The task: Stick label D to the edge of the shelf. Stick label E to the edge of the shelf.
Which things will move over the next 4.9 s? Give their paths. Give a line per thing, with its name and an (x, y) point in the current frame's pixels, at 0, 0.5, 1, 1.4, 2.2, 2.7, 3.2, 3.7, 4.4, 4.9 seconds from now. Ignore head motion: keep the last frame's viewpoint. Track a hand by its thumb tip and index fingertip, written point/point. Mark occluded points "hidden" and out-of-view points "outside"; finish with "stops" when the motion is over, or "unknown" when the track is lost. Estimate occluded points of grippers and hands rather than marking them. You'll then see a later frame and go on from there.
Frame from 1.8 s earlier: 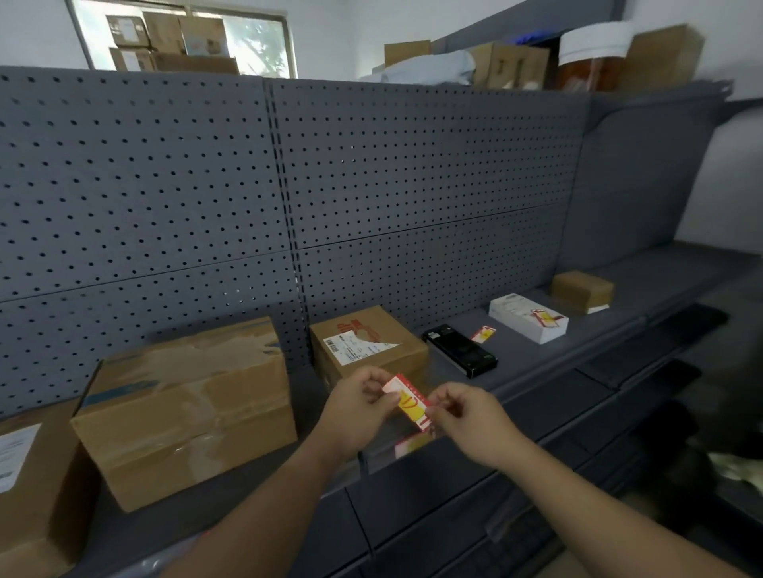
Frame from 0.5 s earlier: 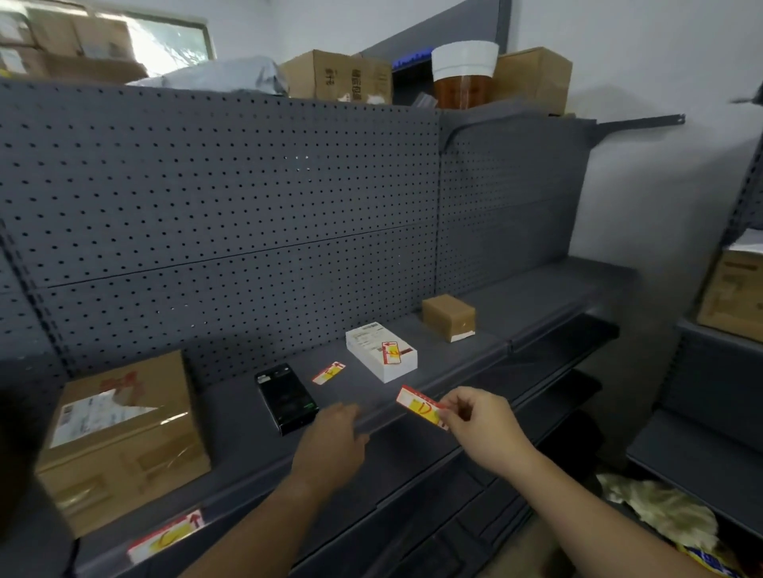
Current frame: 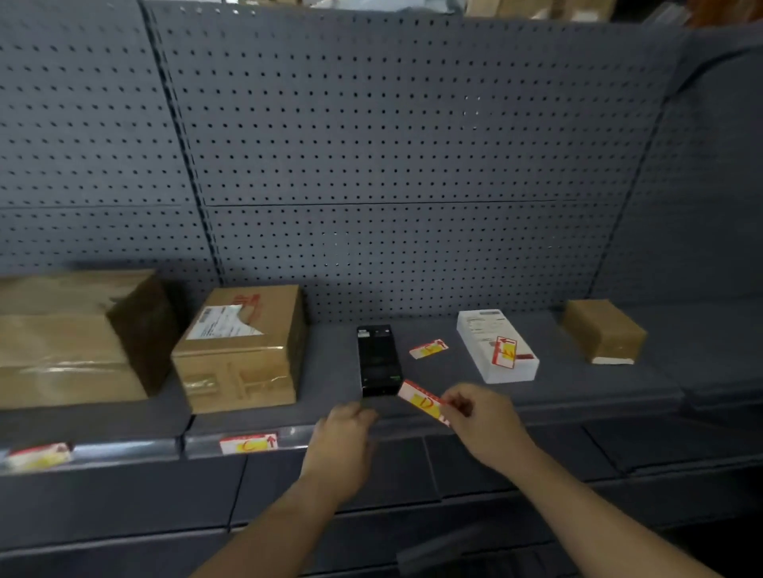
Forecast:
red and yellow label D: (424, 402) (416, 410) (410, 409) (410, 409) (389, 431) stops
left hand: (372, 437)/(378, 417) (360, 466)/(373, 432) (358, 453)/(370, 432) (357, 450)/(369, 439) (364, 443)/(373, 425) (382, 384)/(378, 362) (447, 390)/(445, 377) (513, 397)/(509, 377) (520, 351)/(495, 344) (504, 356)/(500, 356)
right hand: (443, 408)/(441, 409) (435, 415)/(433, 412) (425, 414)/(425, 409) (427, 411)/(424, 406) (407, 419)/(398, 414) (414, 376)/(413, 361) (502, 397)/(504, 381) (573, 410)/(571, 393) (556, 373)/(549, 361) (532, 346)/(528, 325)

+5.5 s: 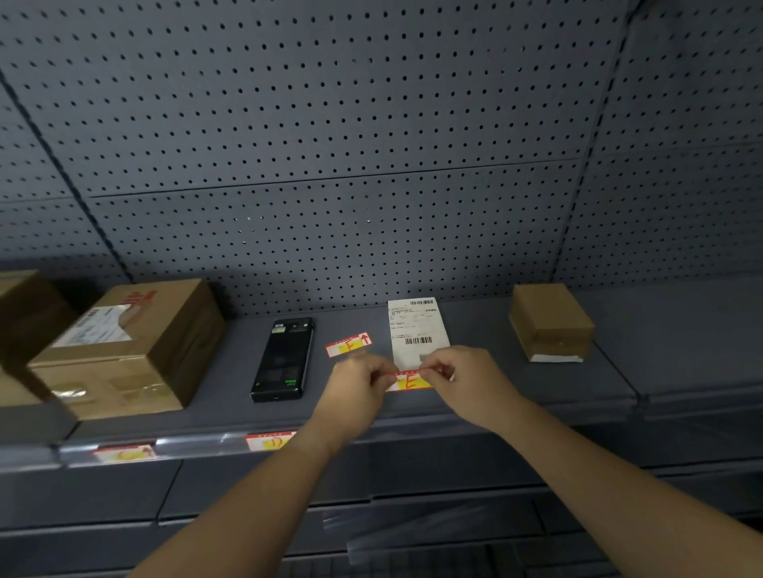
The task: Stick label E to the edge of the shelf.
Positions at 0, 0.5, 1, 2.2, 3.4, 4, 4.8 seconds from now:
red and yellow label E: (409, 380) (428, 412) (424, 412) (438, 411) (427, 429) (434, 427) (434, 427)
left hand: (390, 376)/(395, 377) (378, 440)/(379, 422) (365, 472)/(382, 436) (370, 475)/(390, 440) (387, 441)/(398, 431) (370, 403)/(370, 383) (327, 342)/(316, 345)
right hand: (423, 372)/(419, 375) (443, 413)/(439, 411) (439, 412)/(436, 408) (454, 412)/(452, 411) (447, 416)/(444, 417) (422, 385)/(416, 373) (359, 334)/(364, 333)

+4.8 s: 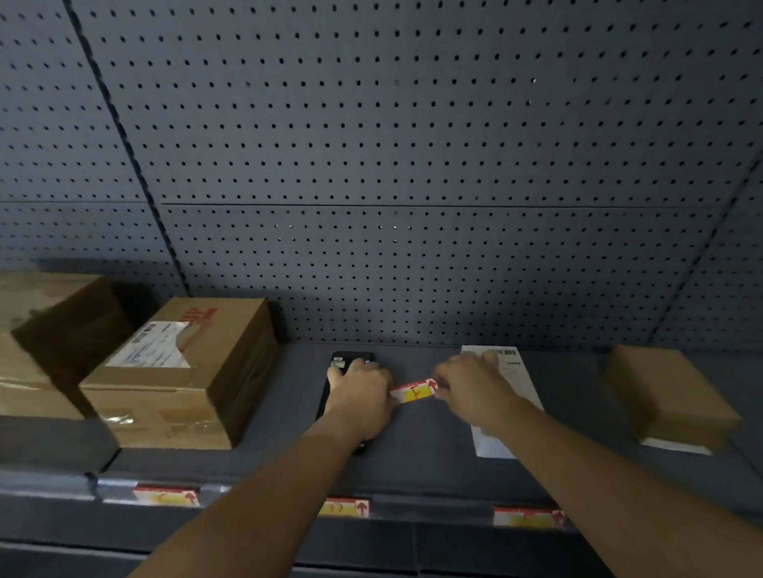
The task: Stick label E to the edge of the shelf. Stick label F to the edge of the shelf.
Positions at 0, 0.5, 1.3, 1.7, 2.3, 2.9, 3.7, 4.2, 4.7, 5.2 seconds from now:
red and yellow label F: (414, 391) (413, 390) (414, 379) (432, 364) (701, 464) outside outside outside (761, 539) outside
left hand: (399, 390)/(384, 390) (401, 392)/(382, 382) (393, 376)/(391, 370) (388, 362)/(383, 343) (611, 447)/(604, 419) (762, 574)/(745, 548) (662, 547)/(689, 519) (672, 557)/(697, 539) (700, 570)/(708, 540) (714, 567)/(721, 537)
right hand: (435, 384)/(439, 382) (429, 385)/(430, 373) (426, 375)/(425, 373) (448, 360)/(447, 362) (732, 472)/(736, 479) outside outside outside outside/(760, 522) outside

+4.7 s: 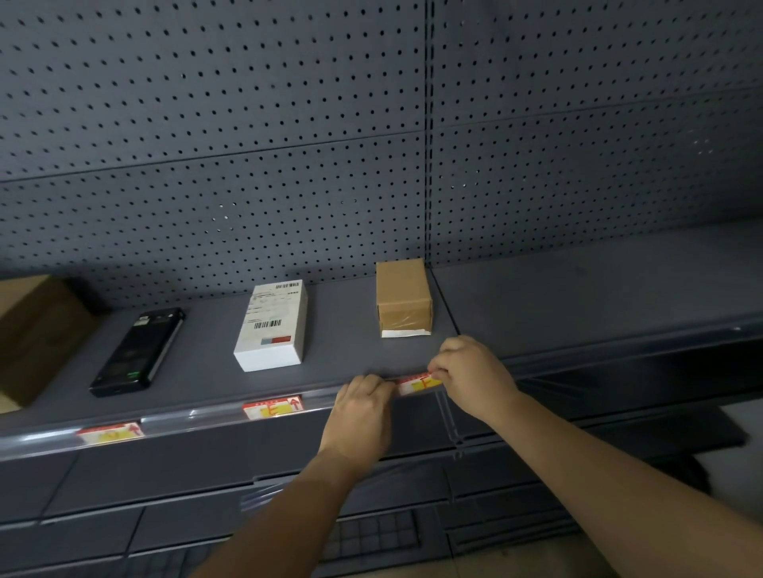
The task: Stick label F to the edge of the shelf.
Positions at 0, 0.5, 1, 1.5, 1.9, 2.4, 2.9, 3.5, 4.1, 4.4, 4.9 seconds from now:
left hand: (384, 415)/(395, 394) (382, 409)/(394, 388) (386, 384)/(393, 376) (395, 387)/(398, 381) (391, 387)/(397, 379) (393, 382)/(396, 381) (394, 384)/(397, 385) (393, 383)/(395, 385) (314, 412)/(316, 394) (242, 417)/(246, 401) (243, 414)/(247, 408)
right hand: (439, 369)/(431, 373) (448, 376)/(442, 366) (456, 374)/(450, 362) (451, 374)/(446, 369) (457, 377)/(454, 379) (453, 376)/(449, 379) (453, 376)/(449, 379) (452, 377)/(448, 378) (377, 395)/(375, 390) (302, 402)/(299, 391) (290, 400)/(290, 393)

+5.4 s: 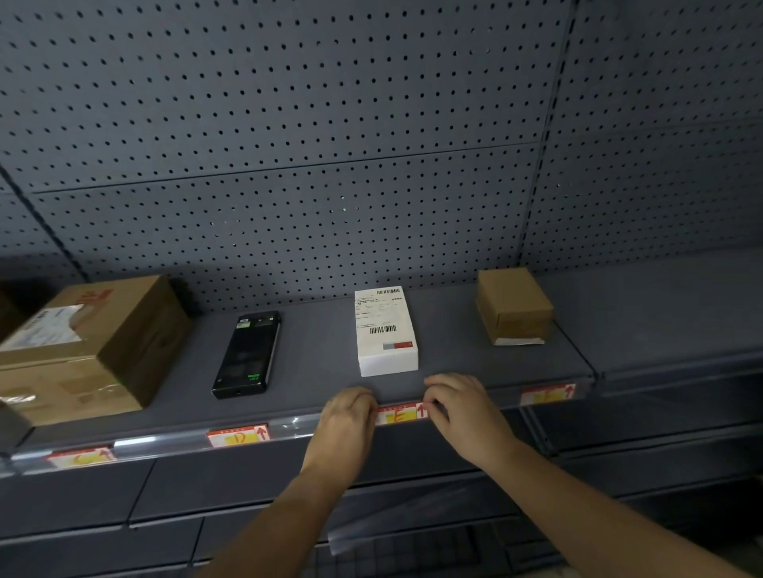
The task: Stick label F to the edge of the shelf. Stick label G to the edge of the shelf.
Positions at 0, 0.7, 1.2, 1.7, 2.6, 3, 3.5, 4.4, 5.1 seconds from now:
left hand: (373, 412)/(375, 411) (372, 413)/(375, 412) (371, 411)/(373, 416) (363, 415)/(369, 420) (296, 437)/(299, 423) (191, 449)/(194, 436) (198, 444)/(200, 445) (198, 438)/(199, 442) (194, 437)/(195, 444)
right hand: (427, 404)/(423, 401) (427, 405)/(421, 397) (425, 405)/(420, 399) (427, 403)/(421, 396) (366, 416)/(360, 400) (265, 437)/(263, 414) (255, 437)/(256, 426) (257, 427)/(258, 420) (258, 429)/(259, 424)

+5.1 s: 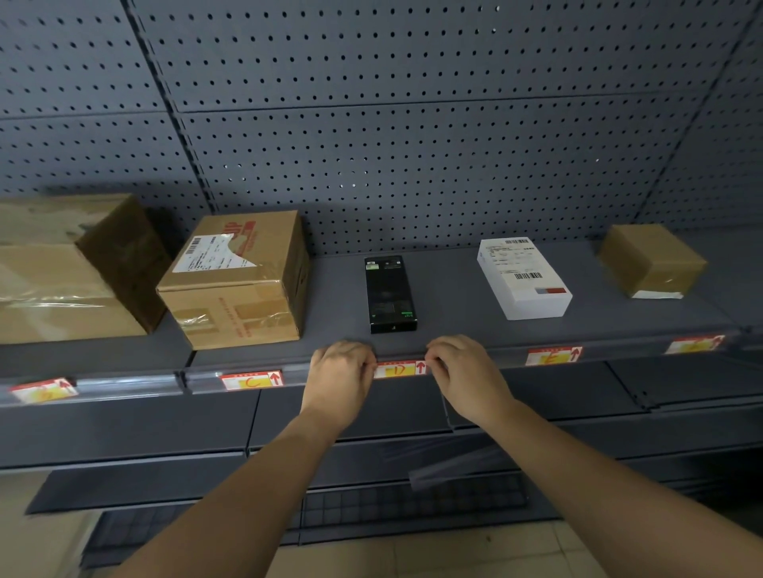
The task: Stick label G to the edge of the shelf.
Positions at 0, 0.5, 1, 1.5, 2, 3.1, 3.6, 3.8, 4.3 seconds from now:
left hand: (366, 365)/(371, 371) (368, 364)/(372, 370) (364, 365)/(368, 366) (252, 375)/(255, 364) (188, 385)/(196, 386) (203, 380)/(205, 385) stops
right hand: (431, 360)/(426, 356) (430, 360)/(427, 358) (424, 358)/(419, 351) (323, 359)/(318, 353) (261, 374)/(263, 369) (265, 374)/(263, 382) (266, 373)/(264, 379) stops

